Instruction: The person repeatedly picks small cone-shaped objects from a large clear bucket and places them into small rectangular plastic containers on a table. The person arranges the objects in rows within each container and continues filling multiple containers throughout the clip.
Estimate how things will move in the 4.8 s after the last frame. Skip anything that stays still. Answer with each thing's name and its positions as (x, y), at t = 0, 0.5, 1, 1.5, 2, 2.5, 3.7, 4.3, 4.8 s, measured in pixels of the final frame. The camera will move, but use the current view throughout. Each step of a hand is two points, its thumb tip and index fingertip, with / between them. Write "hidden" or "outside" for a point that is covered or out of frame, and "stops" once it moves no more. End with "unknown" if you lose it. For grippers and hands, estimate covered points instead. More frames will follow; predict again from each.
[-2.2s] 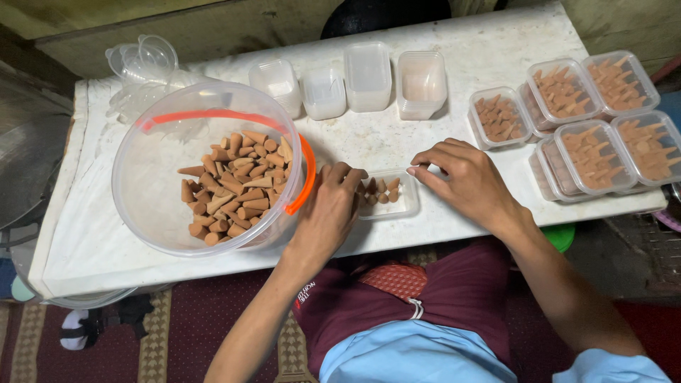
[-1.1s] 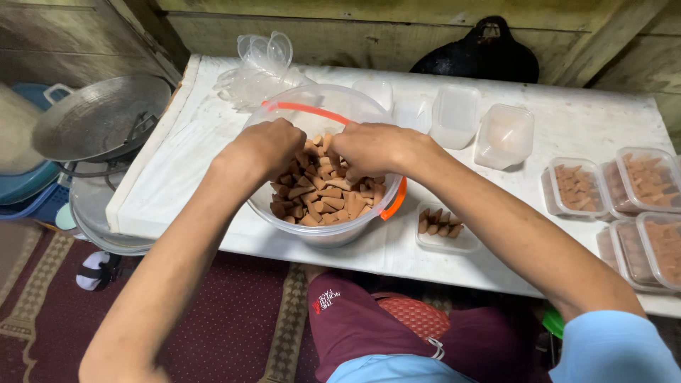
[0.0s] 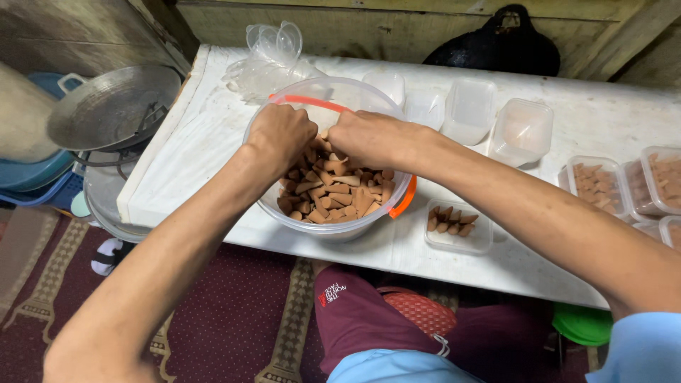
brown incense cone: hidden hidden (461, 195) hidden hidden hidden (431, 235) stops
brown incense cone: hidden hidden (523, 169) (477, 230) hidden hidden (441, 239) stops
left hand: (293, 137)/(296, 140) (274, 142)/(281, 145) (460, 199)/(466, 187) (450, 228)/(465, 223) (441, 227)/(444, 236) (443, 224)/(441, 233) (445, 261)/(444, 255) (297, 144)/(304, 133) (283, 152)/(285, 153)
right hand: (352, 161)/(350, 161) (376, 149)/(370, 152) (557, 166)/(559, 153) (502, 229)/(492, 222) (461, 239)/(460, 240) (457, 237)/(458, 239) (505, 183)/(510, 181) (366, 141)/(365, 130) (347, 145)/(346, 142)

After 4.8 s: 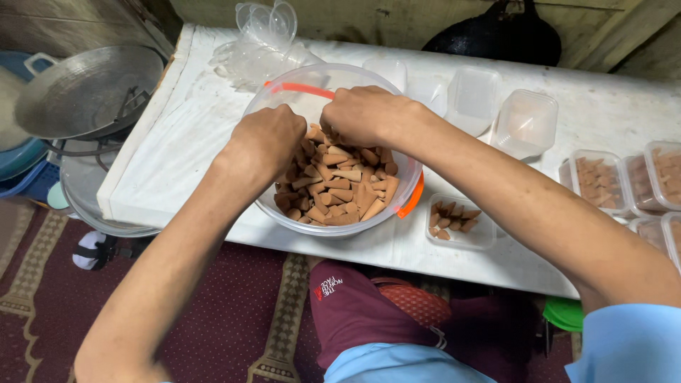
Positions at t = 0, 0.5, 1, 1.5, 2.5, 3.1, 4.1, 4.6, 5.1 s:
brown incense cone: hidden hidden hidden hidden hidden hidden (514, 172) (487, 233) (481, 234)
left hand: (280, 144)/(282, 144) (280, 150)/(281, 153) (295, 148)/(306, 149) (299, 132)/(302, 133) (273, 159)/(271, 158) (270, 163)/(268, 161) (429, 199)/(447, 190) (471, 232)/(472, 234) (462, 219)/(464, 230)
right hand: (349, 137)/(348, 134) (354, 136)/(360, 138) (380, 157)/(384, 158) (365, 155)/(367, 152) (343, 157)/(342, 151) (351, 170)/(340, 158) (526, 169)/(526, 159) (499, 233)/(494, 226) (481, 237)/(481, 231)

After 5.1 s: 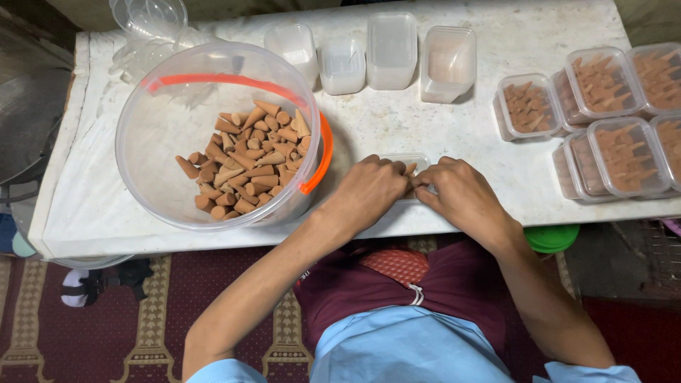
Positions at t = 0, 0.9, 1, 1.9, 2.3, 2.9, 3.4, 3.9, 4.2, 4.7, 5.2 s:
left hand: (392, 180)/(397, 190) (395, 188)/(397, 187) (390, 187)/(390, 185) (387, 236)/(392, 215) (181, 99)/(190, 90) (175, 128)/(188, 131) (149, 105)/(156, 114) (150, 109)/(154, 117) (154, 114)/(164, 118) (187, 160)/(194, 160) (186, 148)/(206, 150)
right hand: (417, 193)/(417, 186) (419, 191)/(416, 187) (418, 191)/(414, 187) (406, 132)/(408, 130) (242, 111)/(242, 103) (250, 120)/(253, 113) (229, 120)/(227, 124) (234, 122)/(241, 134) (239, 115)/(245, 117) (252, 99)/(245, 89) (278, 113)/(268, 113)

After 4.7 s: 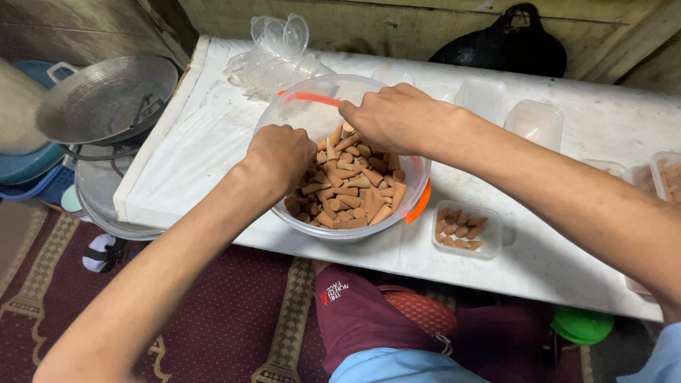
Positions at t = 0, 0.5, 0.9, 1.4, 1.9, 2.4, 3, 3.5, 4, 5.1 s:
brown incense cone: hidden hidden (431, 167) (506, 220) (460, 215) hidden hidden hidden hidden hidden
brown incense cone: hidden (421, 144) (511, 177) (546, 211) (480, 218) (469, 219) hidden hidden hidden hidden
left hand: (286, 162)/(290, 164) (316, 154)/(324, 159) (427, 178)/(447, 132) (506, 222)/(517, 205) (456, 223)/(462, 213) (445, 220)/(445, 210) (454, 233)/(458, 220) (450, 225)/(452, 215) (443, 225)/(448, 219) (440, 226)/(451, 217)
right hand: (370, 125)/(363, 115) (424, 145)/(409, 142) (521, 179)/(516, 162) (552, 217)/(544, 191) (485, 225)/(479, 208) (469, 224)/(474, 214) (476, 233)/(477, 227) (476, 231)/(471, 221) (481, 230)/(473, 222) (497, 226)/(488, 217)

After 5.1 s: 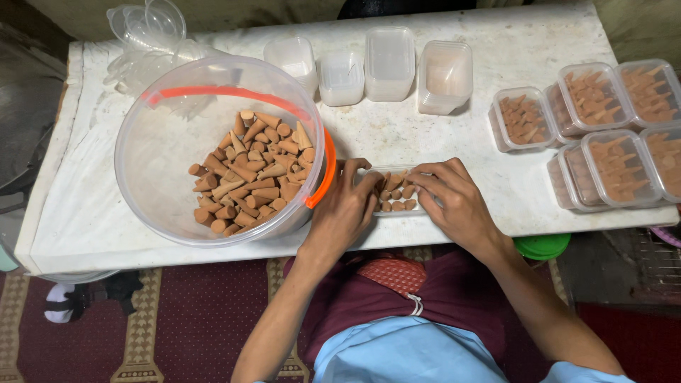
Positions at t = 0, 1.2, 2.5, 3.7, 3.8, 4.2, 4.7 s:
left hand: (368, 197)/(375, 185) (172, 121)/(196, 109) (194, 157)/(197, 136) (212, 178)/(206, 170) (211, 178)/(206, 171) (211, 171)/(205, 169) (199, 166)/(194, 161)
right hand: (418, 184)/(408, 177) (233, 126)/(242, 121) (266, 158)/(274, 148) (305, 153)/(292, 144) (305, 153)/(294, 145) (311, 147)/(297, 140) (269, 158)/(273, 142)

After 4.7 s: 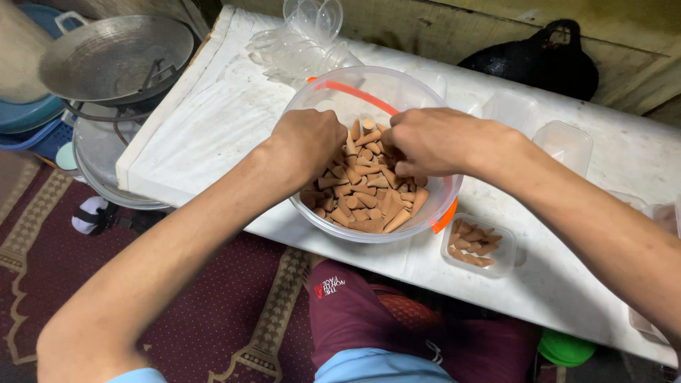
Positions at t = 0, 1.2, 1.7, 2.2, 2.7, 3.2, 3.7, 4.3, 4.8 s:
brown incense cone: hidden hidden hidden hidden hidden hidden hidden (419, 185) (592, 235)
brown incense cone: hidden hidden hidden hidden hidden hidden hidden (544, 177) (596, 241)
left hand: (321, 151)/(319, 145) (321, 214)/(330, 201) (331, 208)/(338, 205) (329, 214)/(342, 210) (325, 208)/(336, 210) (331, 211)/(333, 211) (353, 191)/(339, 191) (432, 168)/(439, 185) (592, 255)/(610, 207)
right hand: (403, 171)/(406, 157) (399, 168)/(401, 165) (416, 154)/(406, 148) (430, 147)/(419, 150) (420, 157)/(420, 154) (424, 161)/(417, 154) (415, 165)/(408, 154) (534, 196)/(524, 165) (594, 248)/(603, 226)

